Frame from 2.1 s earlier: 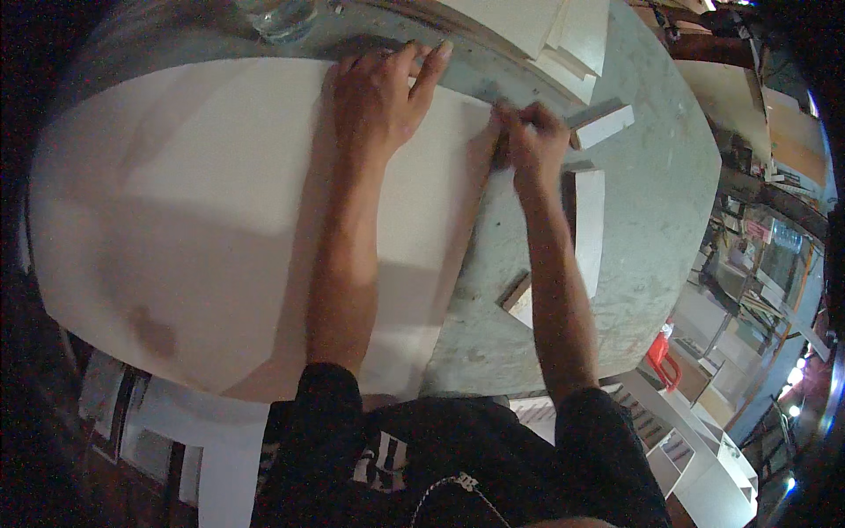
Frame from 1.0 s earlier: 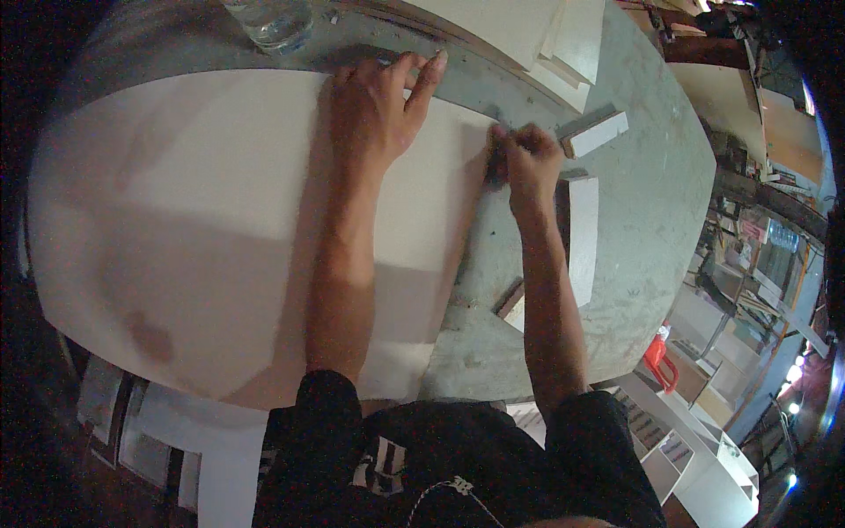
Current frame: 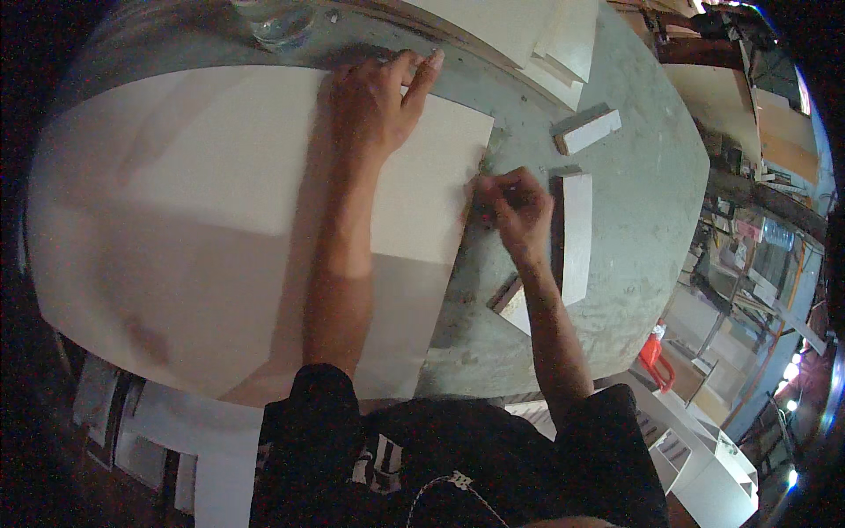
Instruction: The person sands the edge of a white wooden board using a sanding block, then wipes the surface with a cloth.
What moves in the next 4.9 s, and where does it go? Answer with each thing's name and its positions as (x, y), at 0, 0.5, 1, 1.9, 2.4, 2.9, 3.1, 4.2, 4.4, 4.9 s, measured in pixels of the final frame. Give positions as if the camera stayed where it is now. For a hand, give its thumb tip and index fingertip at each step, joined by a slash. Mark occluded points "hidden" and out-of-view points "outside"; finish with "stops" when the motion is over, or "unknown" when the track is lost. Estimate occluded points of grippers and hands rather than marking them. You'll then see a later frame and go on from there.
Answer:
small folded piece of sandpaper: (481, 183) (483, 156) (471, 184) (476, 189) (497, 133) (483, 191) (456, 249) (446, 275) (459, 251) (466, 230)
left hand: (441, 65)/(416, 68) (443, 62)/(417, 66) (443, 62)/(414, 65) (444, 54)/(409, 80) (452, 52)/(413, 73) (454, 54)/(414, 70) (443, 54)/(404, 75) (445, 51)/(399, 65) (452, 44)/(406, 65) (452, 57)/(419, 64)
right hand: (491, 177)/(495, 188) (482, 156)/(484, 163) (474, 194)/(477, 193) (478, 204)/(477, 198) (499, 147)/(500, 147) (487, 202)/(485, 202) (466, 260)/(461, 256) (442, 273)/(445, 280) (458, 254)/(461, 270) (460, 232)/(468, 252)

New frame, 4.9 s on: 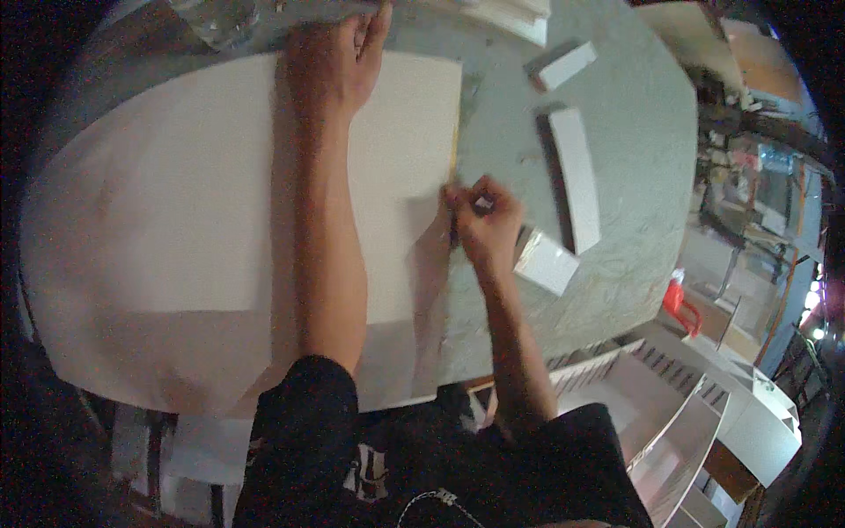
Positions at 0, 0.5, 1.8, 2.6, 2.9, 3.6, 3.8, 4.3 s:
small folded piece of sandpaper: (453, 193) (451, 219) (438, 216) (455, 129) (438, 227) (445, 98) (440, 119) (438, 109)
left hand: (393, 17)/(364, 36) (391, 17)/(373, 37) (372, 11)/(336, 46) (388, 1)/(358, 34) (370, 13)/(342, 49) (376, 16)/(354, 35) (375, 18)/(352, 43) (366, 19)/(348, 35)
right hand: (448, 196)/(460, 216) (445, 206)/(462, 221) (435, 206)/(451, 223) (451, 129)/(463, 147) (434, 224)/(452, 238) (442, 122)/(438, 108) (441, 121)/(442, 124) (440, 125)/(432, 121)

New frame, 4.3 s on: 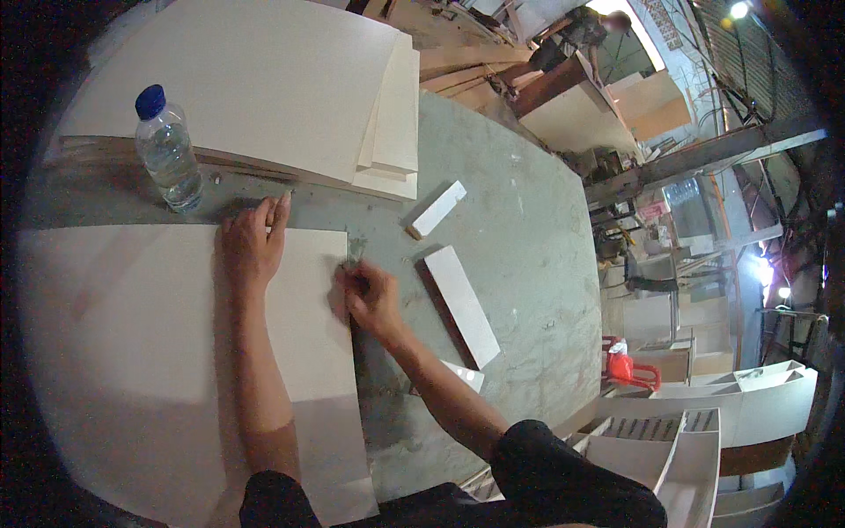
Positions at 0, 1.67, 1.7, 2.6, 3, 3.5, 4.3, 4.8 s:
small folded piece of sandpaper: (346, 271) (355, 306) (354, 308) (361, 298) (362, 262) (361, 266) (358, 229) (359, 445)
left hand: (286, 201)/(276, 211) (293, 197)/(279, 217) (293, 197)/(279, 216) (304, 192)/(288, 211) (303, 192)/(288, 205) (301, 194)/(287, 205) (309, 192)/(293, 208) (286, 289)/(246, 254)
right hand: (349, 284)/(342, 281) (359, 315)/(355, 303) (358, 314)/(356, 303) (361, 300)/(367, 307) (356, 266)/(370, 278) (356, 266)/(371, 273) (359, 234)/(366, 234) (369, 463)/(365, 458)

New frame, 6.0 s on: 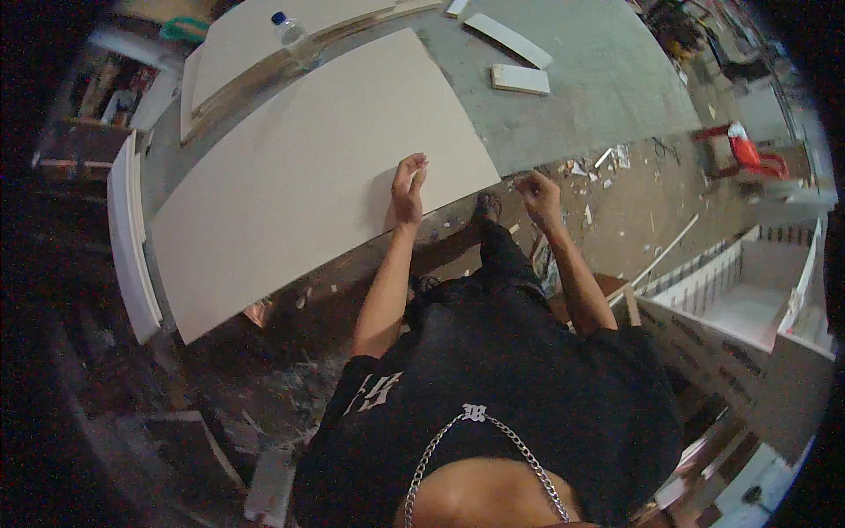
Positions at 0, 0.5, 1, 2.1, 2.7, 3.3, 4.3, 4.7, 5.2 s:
small folded piece of sandpaper: (516, 183) (480, 174) (480, 182) (477, 171) (479, 163) (473, 142) (477, 162) stops
left hand: (423, 167)/(423, 157) (426, 182)/(418, 173) (386, 98)/(368, 82) (399, 96)/(381, 79) (406, 94)/(388, 78) (410, 97)/(392, 79) (405, 97)/(386, 82) stops
right hand: (519, 185)/(520, 181) (477, 172)/(483, 173) (479, 182)/(487, 182) (475, 169)/(484, 172) (477, 161)/(489, 166) (475, 144)/(482, 148) (481, 176)/(476, 162) (483, 178)/(478, 167) (485, 178)/(479, 169)

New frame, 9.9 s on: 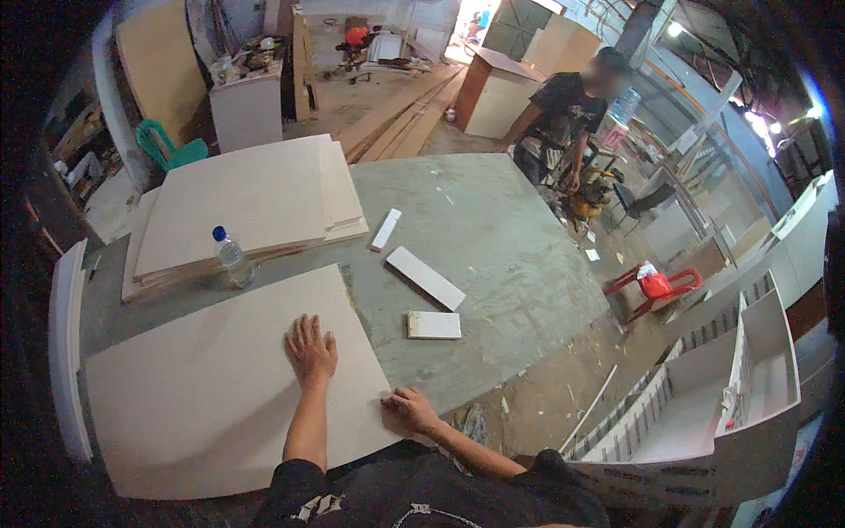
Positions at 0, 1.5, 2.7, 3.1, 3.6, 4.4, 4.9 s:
small folded piece of sandpaper: (387, 399) (398, 409) (403, 409) (400, 395) (396, 401) (395, 391) (399, 405)
left hand: (330, 336)/(313, 316) (324, 275)/(302, 261) (327, 272)/(312, 259) stops
right hand: (391, 410)/(385, 401) (398, 412)/(404, 412) (404, 412)/(407, 409) (400, 405)/(401, 396) stops

